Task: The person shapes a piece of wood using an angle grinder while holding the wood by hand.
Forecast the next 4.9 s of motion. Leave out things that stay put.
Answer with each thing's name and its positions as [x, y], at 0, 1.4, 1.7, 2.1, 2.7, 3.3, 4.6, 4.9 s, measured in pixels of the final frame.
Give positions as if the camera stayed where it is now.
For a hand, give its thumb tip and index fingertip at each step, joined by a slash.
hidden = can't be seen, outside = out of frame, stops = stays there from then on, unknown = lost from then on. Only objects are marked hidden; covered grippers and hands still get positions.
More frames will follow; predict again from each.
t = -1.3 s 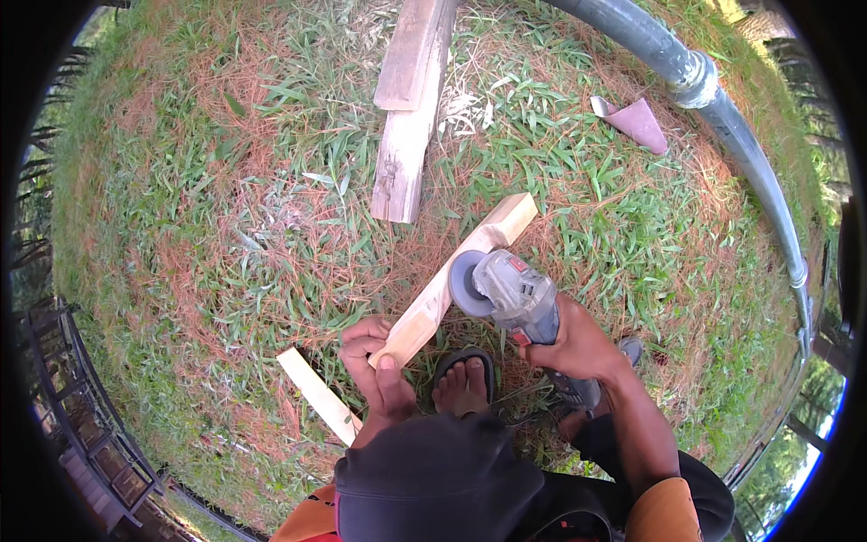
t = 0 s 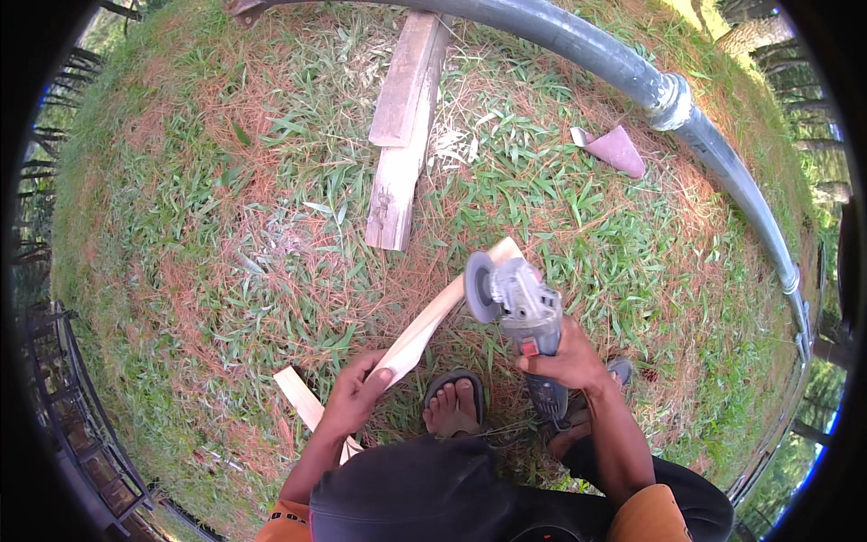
grey angle grinder: [530, 322] [580, 280] [585, 276] [554, 281] [498, 253] [459, 295] [474, 216] [410, 312]
notched pale wood piece: [436, 312] [289, 290] [313, 247] [387, 264] [395, 277] [383, 282] [364, 272] [366, 260]
left hand: [388, 364]/[391, 357] [293, 271]/[290, 276] [292, 242]/[309, 241] [304, 284]/[327, 273] [328, 313]/[341, 303] [332, 307]/[335, 296] [309, 328]/[321, 315] [308, 338]/[316, 322]
right hand: [518, 364]/[520, 326] [563, 310]/[560, 280] [567, 306]/[565, 282] [541, 311]/[555, 278] [484, 281]/[495, 248] [464, 321]/[473, 279] [470, 259]/[478, 211] [435, 346]/[433, 287]

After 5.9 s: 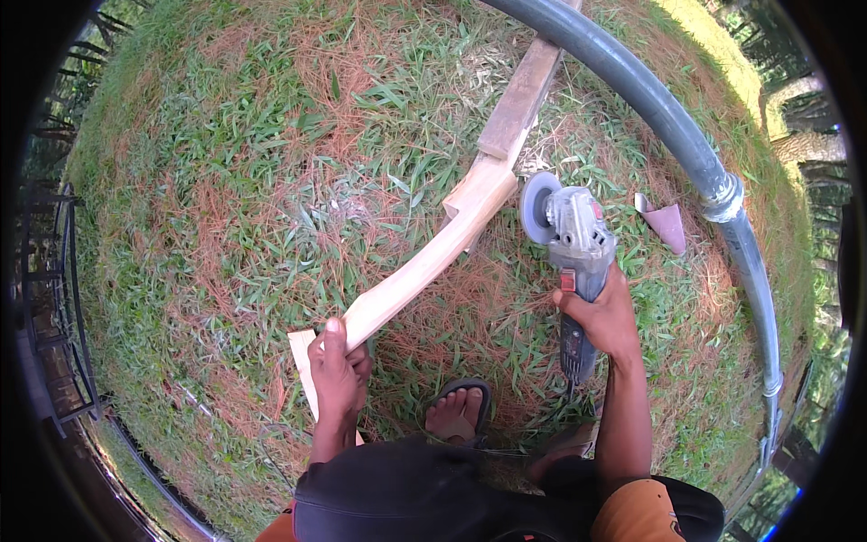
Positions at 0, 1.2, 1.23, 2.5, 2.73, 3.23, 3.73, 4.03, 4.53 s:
grey angle grinder: [578, 260] [456, 319] [466, 309] [508, 258] [466, 288] [443, 319] [462, 294] [551, 243] [558, 228]
notched pale wood piece: [427, 264] [442, 249] [449, 243] [420, 250] [442, 225] [430, 244] [436, 226] [429, 254] [443, 245]
left hand: [329, 317]/[360, 324] [350, 305]/[356, 291] [351, 303]/[358, 291] [337, 284]/[354, 305] [335, 289]/[353, 309] [337, 290]/[357, 309] [329, 285]/[351, 306] [347, 288]/[370, 307] [351, 292]/[365, 304]
right hand: [558, 291]/[574, 253] [476, 358]/[494, 305] [485, 344]/[504, 295] [511, 300]/[538, 257] [486, 333]/[510, 285] [474, 353]/[494, 298] [486, 328]/[508, 276] [532, 291]/[557, 251] [544, 277]/[560, 241]

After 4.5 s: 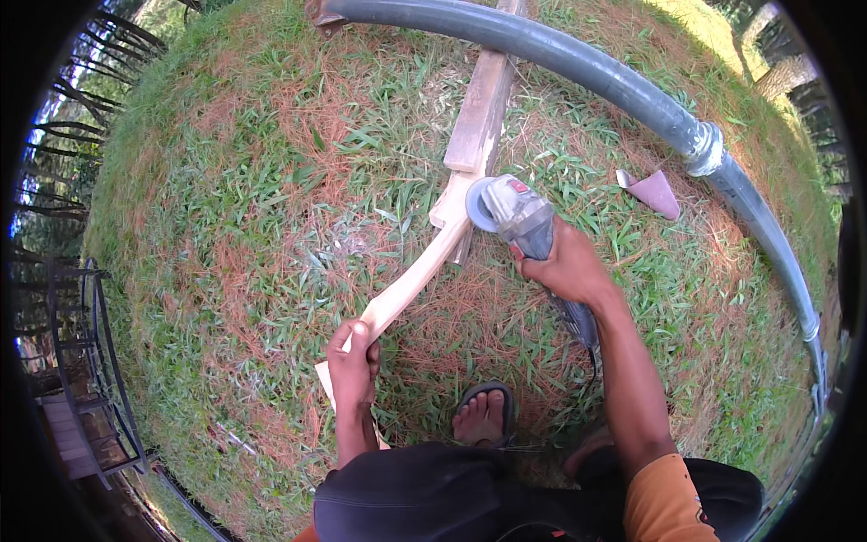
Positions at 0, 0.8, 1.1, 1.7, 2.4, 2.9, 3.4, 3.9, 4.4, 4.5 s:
grey angle grinder: [526, 226] [569, 254] [555, 267] [521, 280] [491, 292] [473, 300] [437, 313] [412, 352] [410, 341] [414, 335]
notched pale wood piece: [425, 266] [375, 300] [388, 330] [379, 332] [391, 332] [372, 330] [362, 327] [383, 295] [338, 338] [337, 331]
left hand: [351, 320]/[367, 330] [292, 370]/[324, 382] [316, 393]/[349, 400] [308, 378]/[337, 383] [321, 391]/[337, 379] [306, 379]/[326, 361] [298, 378]/[313, 359] [295, 379]/[312, 360] [284, 374]/[305, 359] [280, 373]/[301, 360]
right hand: [520, 275]/[532, 238] [550, 286]/[567, 242] [543, 307]/[553, 266] [517, 315]/[525, 270] [497, 337]/[501, 291] [478, 348]/[483, 295] [453, 355]/[464, 304] [442, 386]/[447, 334] [433, 373]/[443, 322] [434, 375]/[444, 326]

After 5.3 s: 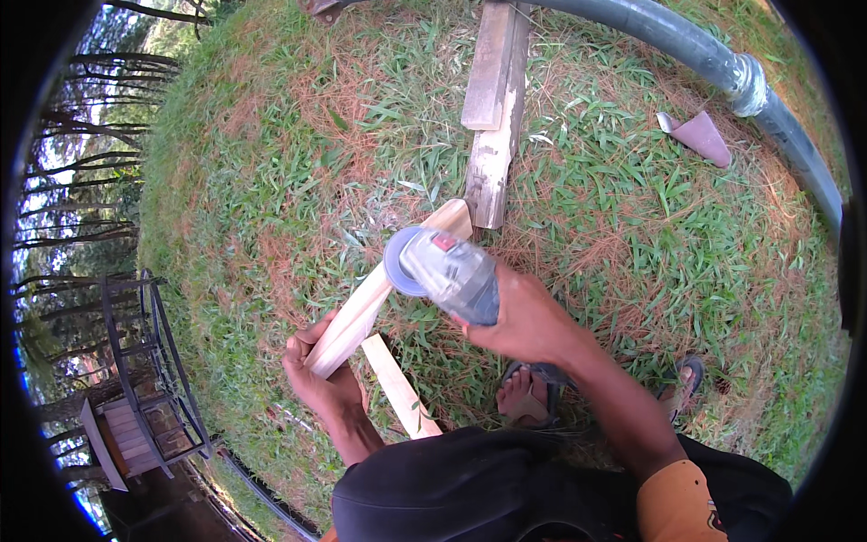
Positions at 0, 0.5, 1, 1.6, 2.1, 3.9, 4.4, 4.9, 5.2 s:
grey angle grinder: [457, 278] [446, 286] [467, 256] [425, 305] [410, 320] hidden [527, 207] [523, 224] [538, 224]
notched pale wood piece: [375, 289] [366, 299] [370, 290] [351, 309] [384, 259] [429, 415] [402, 397] [349, 379] [337, 338]
left hand: [284, 342]/[313, 333] [276, 341]/[312, 335] [266, 343]/[316, 324] [269, 341]/[305, 343] [271, 340]/[301, 340] [429, 394]/[415, 406] [417, 400]/[397, 405] [369, 378]/[364, 379] [326, 324]/[340, 330]
right hand: [473, 318]/[490, 269] [465, 335]/[471, 282] [464, 304]/[479, 261] [445, 340]/[463, 286] [437, 353]/[449, 298] unknown

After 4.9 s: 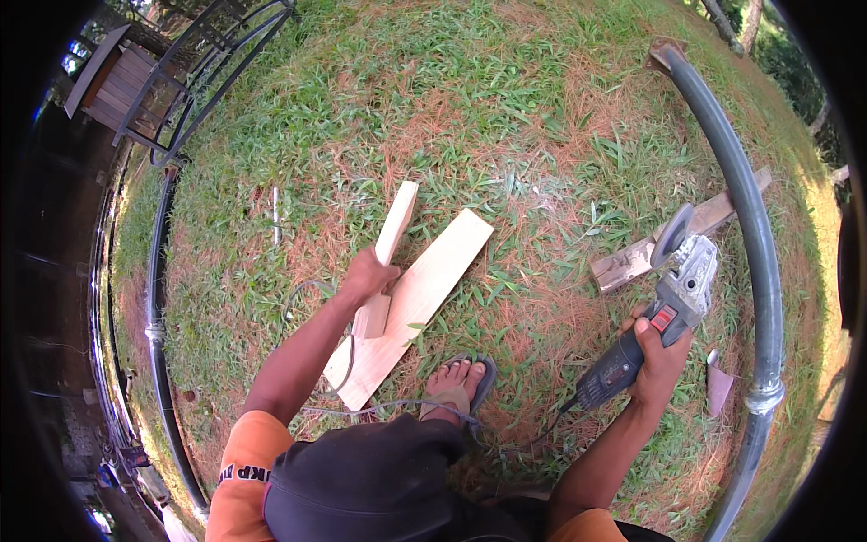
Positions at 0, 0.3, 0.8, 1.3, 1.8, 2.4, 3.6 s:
grey angle grinder: [660, 318] [668, 327] [660, 331] [644, 323] [544, 300] [524, 299] [449, 288]
notched pale wood piece: [386, 251] [431, 219] [458, 258] [436, 236] [452, 267] [450, 273] [461, 251]
left hand: [403, 268]/[394, 263] [439, 203]/[438, 217] [470, 227]/[473, 244] [364, 209]/[393, 211] [369, 254]/[378, 261] [358, 259]/[377, 272] [353, 249]/[367, 252]
right hand: [642, 320]/[662, 299] [644, 332]/[665, 313] [636, 335]/[654, 322] [614, 340]/[644, 314] [525, 327]/[549, 302] [516, 327]/[530, 300] [463, 327]/[486, 299]

